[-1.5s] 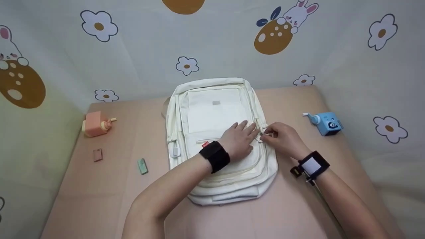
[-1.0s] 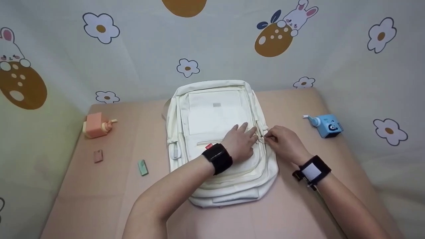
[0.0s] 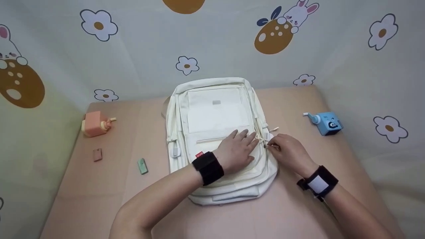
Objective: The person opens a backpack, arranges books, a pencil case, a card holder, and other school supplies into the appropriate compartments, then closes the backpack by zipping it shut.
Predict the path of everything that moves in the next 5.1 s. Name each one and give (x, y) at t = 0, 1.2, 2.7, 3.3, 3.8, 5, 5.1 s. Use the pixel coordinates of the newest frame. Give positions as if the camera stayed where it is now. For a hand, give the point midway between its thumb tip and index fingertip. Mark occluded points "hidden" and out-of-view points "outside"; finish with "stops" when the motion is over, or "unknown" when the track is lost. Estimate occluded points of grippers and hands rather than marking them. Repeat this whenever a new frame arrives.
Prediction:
left hand: (253, 149) (249, 149) (241, 158) (239, 163) (233, 166) (210, 167) (209, 167)
right hand: (266, 149) (271, 164) (267, 172) (265, 174) (264, 178) (249, 185) (248, 185)

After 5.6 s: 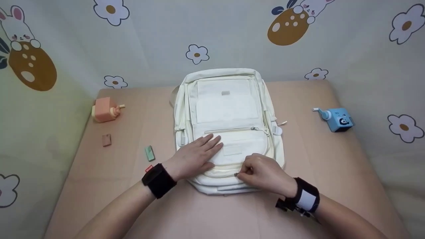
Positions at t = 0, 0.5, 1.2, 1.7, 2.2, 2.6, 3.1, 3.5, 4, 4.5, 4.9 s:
right hand: (239, 178) (248, 167) (243, 173) (242, 173) (242, 171) (243, 171) (243, 172) (242, 173) (242, 173) (242, 174) (230, 176)

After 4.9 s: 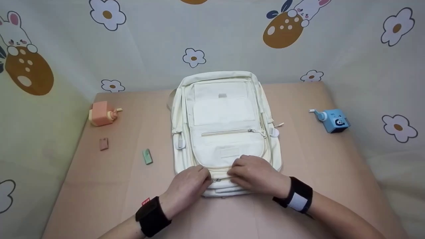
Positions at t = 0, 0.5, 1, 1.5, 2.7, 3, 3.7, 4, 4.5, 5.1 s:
left hand: (207, 183) (207, 183) (197, 181) (191, 178) (191, 180) (191, 177) (186, 167) (188, 171) (187, 171) (180, 156)
right hand: (228, 178) (223, 179) (224, 178) (224, 178) (210, 178) (210, 176) (208, 176) (205, 180) (203, 177) (205, 174)

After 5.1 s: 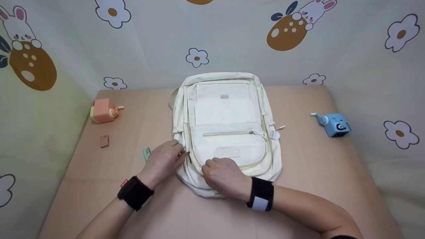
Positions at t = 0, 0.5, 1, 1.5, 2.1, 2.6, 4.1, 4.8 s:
left hand: (180, 156) (181, 154) (180, 155) (179, 145) (179, 127) (180, 129) (203, 146) (203, 123)
right hand: (205, 175) (203, 178) (193, 167) (194, 165) (194, 167) (217, 179) (256, 146) (260, 124)

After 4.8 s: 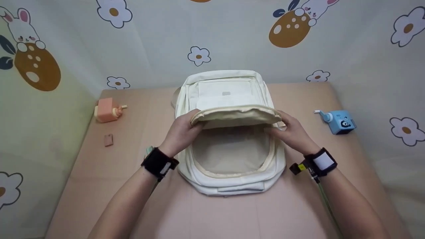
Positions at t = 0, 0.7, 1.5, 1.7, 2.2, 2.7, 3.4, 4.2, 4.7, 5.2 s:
pink crank pencil sharpener: (108, 110) (108, 110) (108, 110) (108, 110) (108, 110) (109, 106) (110, 109) (114, 109) (126, 95) (181, 101)
left hand: (205, 122) (204, 111) (202, 109) (190, 107) (139, 103) (108, 107) (111, 114) (108, 110) (119, 96) (171, 104)
right hand: (263, 122) (259, 112) (254, 107) stops

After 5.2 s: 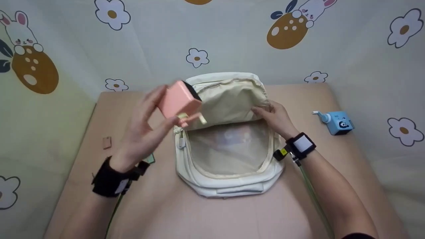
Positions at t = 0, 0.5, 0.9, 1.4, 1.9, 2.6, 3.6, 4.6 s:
pink crank pencil sharpener: (180, 102) (237, 140) (237, 132) (221, 132) (215, 132) stops
blue panda pencil sharpener: (338, 123) (338, 123) (338, 123) (338, 123) (338, 123) (338, 123) (334, 118) (267, 134)
left hand: (169, 105) (232, 141) (233, 132) (214, 131) (205, 130) (197, 104) stops
right hand: (251, 109) (251, 103) (251, 101) (251, 99) (252, 100) (255, 104) (332, 120) (263, 135)

